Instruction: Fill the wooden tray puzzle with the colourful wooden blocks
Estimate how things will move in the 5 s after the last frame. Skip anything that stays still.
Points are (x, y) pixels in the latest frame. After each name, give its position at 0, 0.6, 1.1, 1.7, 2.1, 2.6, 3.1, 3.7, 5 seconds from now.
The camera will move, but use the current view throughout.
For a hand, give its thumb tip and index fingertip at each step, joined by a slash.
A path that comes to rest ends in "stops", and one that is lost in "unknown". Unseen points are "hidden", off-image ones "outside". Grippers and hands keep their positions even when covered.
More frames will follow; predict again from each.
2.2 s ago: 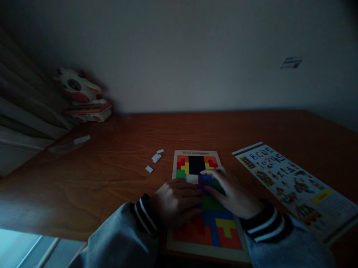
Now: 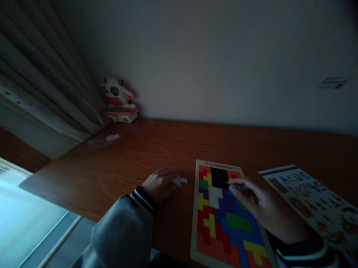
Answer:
small white wooden block: (176, 187) (176, 187) (176, 187) (176, 187) (176, 187) (176, 187) (176, 187) (179, 189) (227, 177)
small white wooden block: (183, 180) (181, 180) (181, 179) (177, 182) (178, 181) (178, 181) (177, 179) hidden (233, 177)
small white wooden block: (177, 182) (176, 179) (177, 179) (177, 178) (176, 178) (176, 178) (175, 179) (176, 178) (182, 188)
left hand: (180, 185)/(182, 175) (168, 176)/(171, 176) (171, 177)/(181, 175) (173, 177)/(178, 178) (174, 181)/(181, 181) (176, 180)/(180, 182) (175, 179)/(181, 180) (175, 179)/(179, 180) (184, 190)/(180, 189)
right hand: (232, 188)/(229, 185) (185, 179)/(187, 181) (186, 178)/(187, 180) (182, 190)/(180, 185) (180, 186)/(182, 184) (180, 184)/(182, 182) (182, 186)/(180, 184) (182, 192)/(181, 189) (229, 179)/(226, 178)

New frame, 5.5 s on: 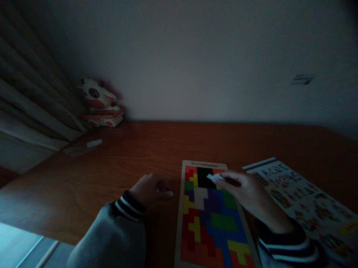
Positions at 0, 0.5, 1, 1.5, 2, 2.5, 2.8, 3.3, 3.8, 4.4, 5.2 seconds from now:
small white wooden block: (211, 177) (208, 180) (203, 197) (198, 201) (198, 204) stops
small white wooden block: (218, 177) (215, 180) (205, 195) (201, 200) (202, 203) (199, 194) (197, 189) hidden hidden (202, 183) (201, 187)
small white wooden block: (170, 194) (172, 197) (172, 189) (173, 188) (173, 188) (173, 188) (173, 187) (182, 186) (187, 189) (190, 181) hidden
left hand: (171, 194)/(169, 192) (174, 198)/(169, 196) (173, 190)/(169, 192) (174, 188)/(170, 191) (174, 188)/(169, 191) (175, 188)/(170, 191) (175, 187)/(170, 190) (189, 189)/(188, 188) (191, 191)/(190, 191) (194, 185)/(192, 184) (188, 184)/(188, 185)
right hand: (215, 179)/(211, 179) (212, 181)/(209, 181) (204, 197)/(201, 199) (200, 201)/(197, 206) (199, 206)/(195, 205) (197, 205)/(200, 206) (199, 194)/(197, 194) (201, 205)/(200, 204) (199, 200)/(200, 201) (203, 182)/(200, 183) (205, 198)/(202, 195)

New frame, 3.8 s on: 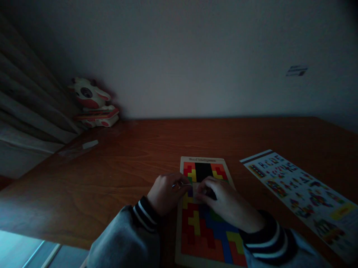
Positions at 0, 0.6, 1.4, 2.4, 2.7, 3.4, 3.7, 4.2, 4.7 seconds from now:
small white wooden block: (186, 185) (188, 177) hidden hidden hidden (189, 182) hidden hidden hidden
left hand: (190, 186)/(189, 187) (192, 181)/(190, 179) (186, 180)/(187, 181) (186, 180)/(187, 181) (187, 181)/(187, 181) (189, 183)/(190, 183) (201, 198)/(204, 201) (199, 185)/(198, 184) (195, 184)/(195, 183)
right hand: (198, 195)/(199, 195) (201, 177)/(198, 178) (204, 193)/(201, 190) (197, 192)/(199, 190) (202, 184)/(198, 185) (207, 177)/(200, 172) (208, 180)/(204, 176) (200, 189)/(197, 188) (200, 194)/(198, 190)

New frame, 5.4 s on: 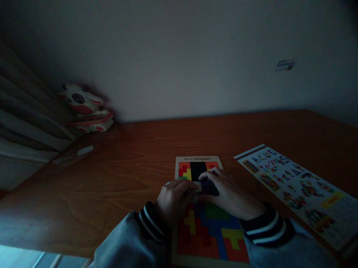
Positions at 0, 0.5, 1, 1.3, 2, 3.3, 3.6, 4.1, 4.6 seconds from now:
small white wooden block: hidden hidden hidden hidden (185, 178) hidden hidden (190, 181) (198, 171)
small white wooden block: hidden hidden hidden hidden hidden hidden hidden (179, 189) (168, 186)
left hand: (194, 191)/(197, 190) (191, 186)/(194, 185) (189, 184)/(191, 184) (187, 182)/(188, 181) (185, 179)/(185, 177) (184, 181)/(186, 178) (184, 180)/(185, 176) (191, 185)/(188, 180) (171, 189)/(172, 184)
right hand: (199, 197)/(199, 181) (201, 190)/(199, 181) (196, 197)/(195, 182) (196, 189)/(195, 186) (197, 179)/(194, 178) (193, 184)/(193, 176) (198, 187)/(196, 189) (192, 186)/(190, 185) (203, 172)/(200, 171)

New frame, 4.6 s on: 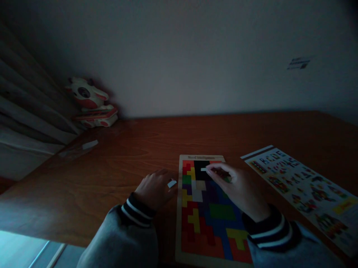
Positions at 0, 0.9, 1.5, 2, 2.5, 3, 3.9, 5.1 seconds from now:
small white wooden block: (204, 170) (198, 185) stops
small white wooden block: (172, 183) (171, 181) (170, 183) (168, 182) (202, 185) (199, 185) (195, 185) (195, 185)
left hand: (176, 186)/(177, 181) (168, 185)/(176, 181) (168, 186)/(175, 180) (170, 181)/(176, 180) (198, 185)/(203, 182) (190, 193)/(204, 183) (170, 171)/(172, 163) (174, 182)/(174, 169)
right hand: (209, 171)/(207, 170) (202, 186)/(201, 186) (203, 181)/(201, 182) (205, 180)/(202, 180) (207, 179)/(203, 178) (209, 178)/(206, 177) (238, 173)/(228, 165) (237, 186)/(232, 171)

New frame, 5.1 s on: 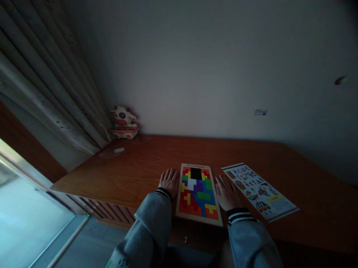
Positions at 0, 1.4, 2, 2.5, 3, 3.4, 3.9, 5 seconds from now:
wooden puzzle tray: (197, 191) (197, 191) (197, 191) (189, 170) (161, 170) (161, 171) (182, 161) (199, 179)
set of colourful wooden blocks: (197, 191) (197, 191) (197, 191) (189, 171) (145, 165) (159, 169) stops
left hand: (177, 180)/(177, 171) (180, 205)/(182, 190) (185, 210)/(182, 191) (176, 206)/(170, 185) (135, 194)/(138, 189) (139, 191)/(133, 184) (160, 185)/(149, 171) (170, 189)/(169, 177)

